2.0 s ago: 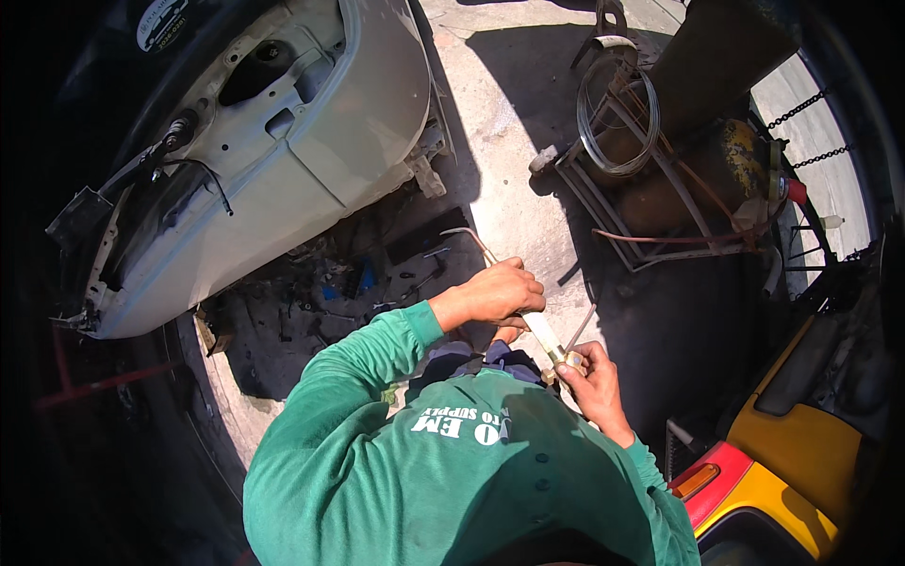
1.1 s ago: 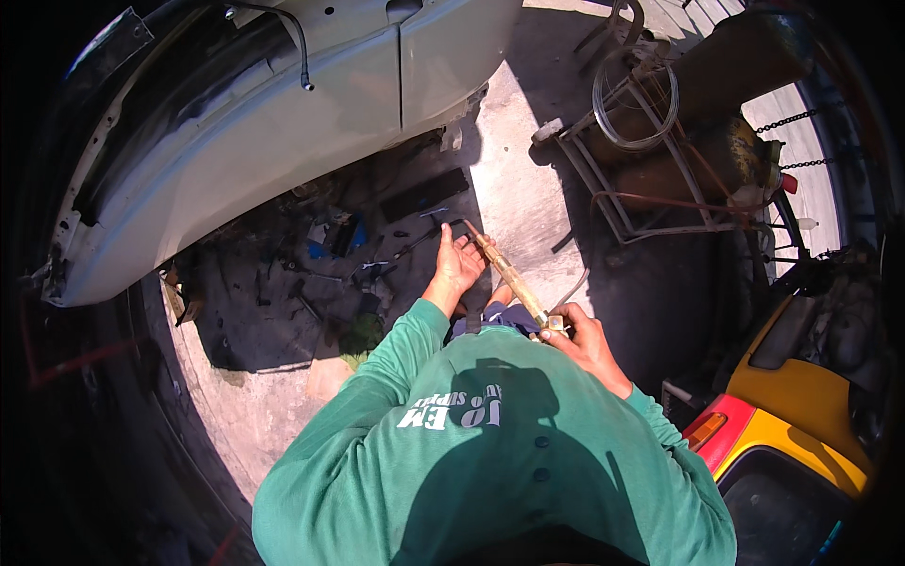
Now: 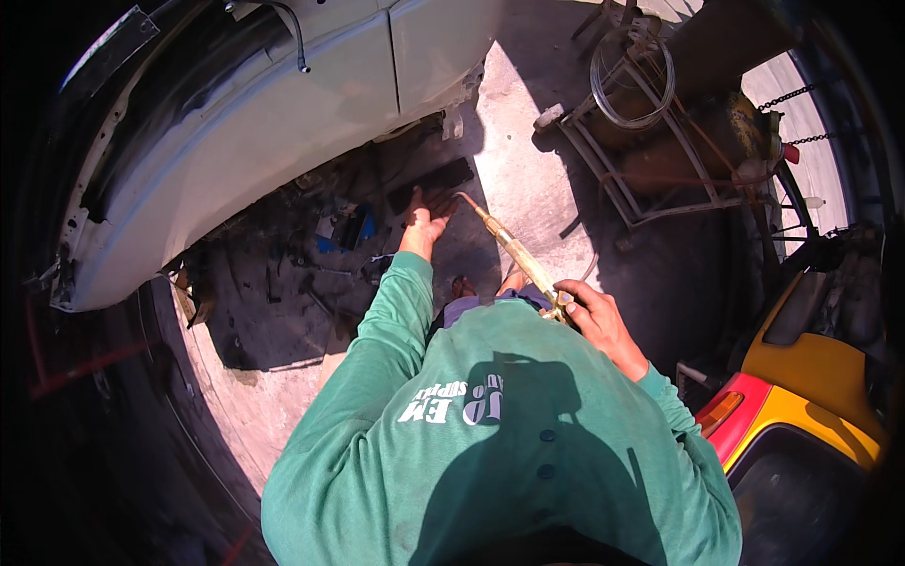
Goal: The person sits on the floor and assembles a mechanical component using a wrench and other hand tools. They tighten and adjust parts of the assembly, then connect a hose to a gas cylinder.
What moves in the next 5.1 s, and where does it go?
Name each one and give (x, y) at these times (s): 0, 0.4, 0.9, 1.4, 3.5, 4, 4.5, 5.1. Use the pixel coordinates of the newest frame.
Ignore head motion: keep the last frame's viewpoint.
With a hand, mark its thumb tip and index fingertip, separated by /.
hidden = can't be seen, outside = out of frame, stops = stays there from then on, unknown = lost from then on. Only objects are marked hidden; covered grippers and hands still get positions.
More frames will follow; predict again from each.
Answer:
brass welding torch handle: (534, 272) (539, 274) (545, 263) (589, 221) (627, 73) (661, 86) (631, 149) (558, 198)
curved copper torch nozzle: (474, 205) (485, 207) (496, 197) (548, 151) outside (605, 17) (559, 124) (448, 202)
red and green twin gas hose: (588, 270) (617, 274) (637, 280) (672, 264) (681, 137) (708, 146) (692, 182) (660, 220)
left hand: (414, 187)/(441, 186) (409, 182)/(439, 181) (417, 166)/(448, 169) (454, 148)/(495, 149) (619, 45)/(614, 59) (643, 59)/(641, 67) (604, 131)/(605, 138) (538, 181)/(536, 188)
right hand: (572, 306)/(561, 286) (574, 309)/(561, 291) (567, 300)/(560, 279) (610, 254)/(604, 238) unknown

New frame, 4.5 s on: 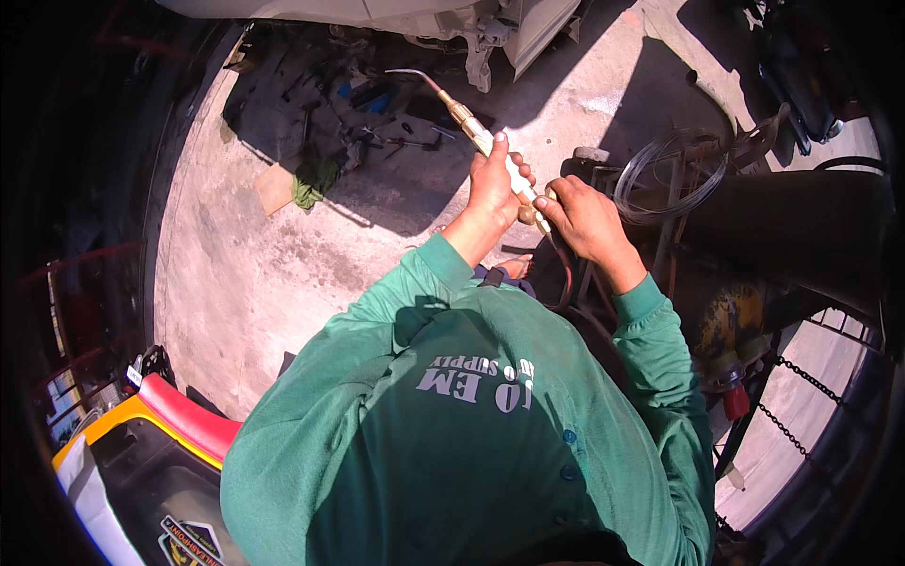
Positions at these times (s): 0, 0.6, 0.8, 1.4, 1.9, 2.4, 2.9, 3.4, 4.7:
brass welding torch handle: (509, 170) (393, 149) (358, 160) (264, 247) (320, 212) (357, 240) (488, 265) (551, 301) (590, 331)
curved copper torch nozzle: (431, 83) (307, 87) (273, 113) (191, 161) (256, 143) (281, 154) (476, 137) (578, 188) (586, 131)
red and green twin gas hose: (566, 275) (479, 262) (448, 260) (324, 302) (383, 283) hidden hidden hidden hidden
left hand: (500, 133)/(504, 145) (392, 124)/(393, 131) (351, 136)/(362, 141) (200, 187)/(214, 173) (265, 165)/(282, 146) (306, 199)/(317, 155) (431, 132)/(484, 143) (602, 198)/(624, 220) (598, 138)/(591, 148)
right hand: (537, 202)/(559, 200) (417, 195)/(435, 178) (380, 203)/(403, 178) (293, 255)/(306, 260) (319, 238)/(335, 230) (345, 268)/(361, 265) (459, 282)/(466, 285) (534, 309)/(537, 315) (573, 338)/(568, 343)

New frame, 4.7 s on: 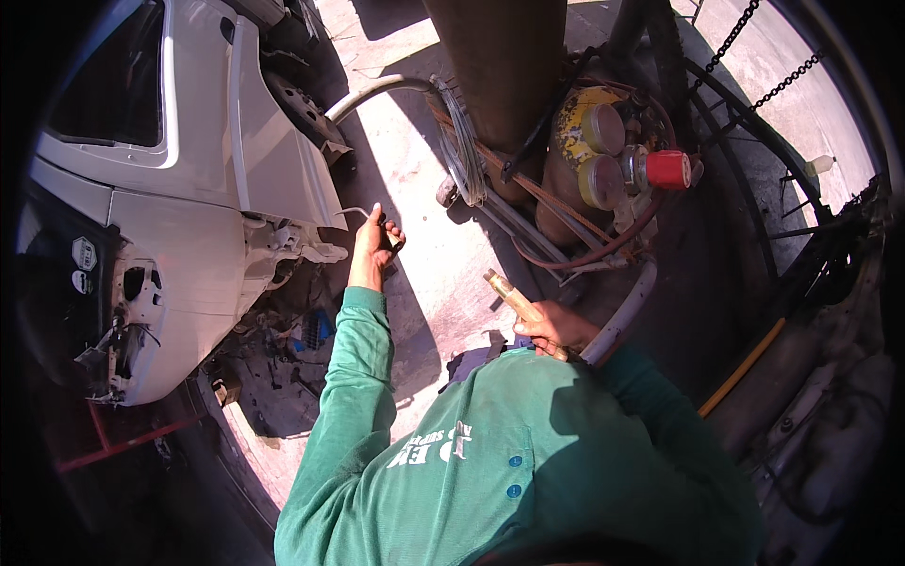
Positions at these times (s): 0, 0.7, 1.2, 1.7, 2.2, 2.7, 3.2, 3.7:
curved copper torch nozzle: (371, 218) (446, 173) (633, 95) hidden hidden hidden hidden hidden
left hand: (381, 209)/(386, 220) (442, 184)/(436, 179) (606, 104)/(611, 84) (632, 158)/(626, 138) (611, 170)/(615, 151) (628, 177)/(618, 152) (609, 187)/(624, 147) (480, 317)/(477, 293)
right hand: (517, 328)/(523, 333) (531, 325)/(540, 331) (523, 334)/(529, 342) (529, 340)/(530, 344) (531, 336)/(533, 344) (529, 338)/(528, 343) (526, 337)/(536, 345) (507, 321)/(513, 331)

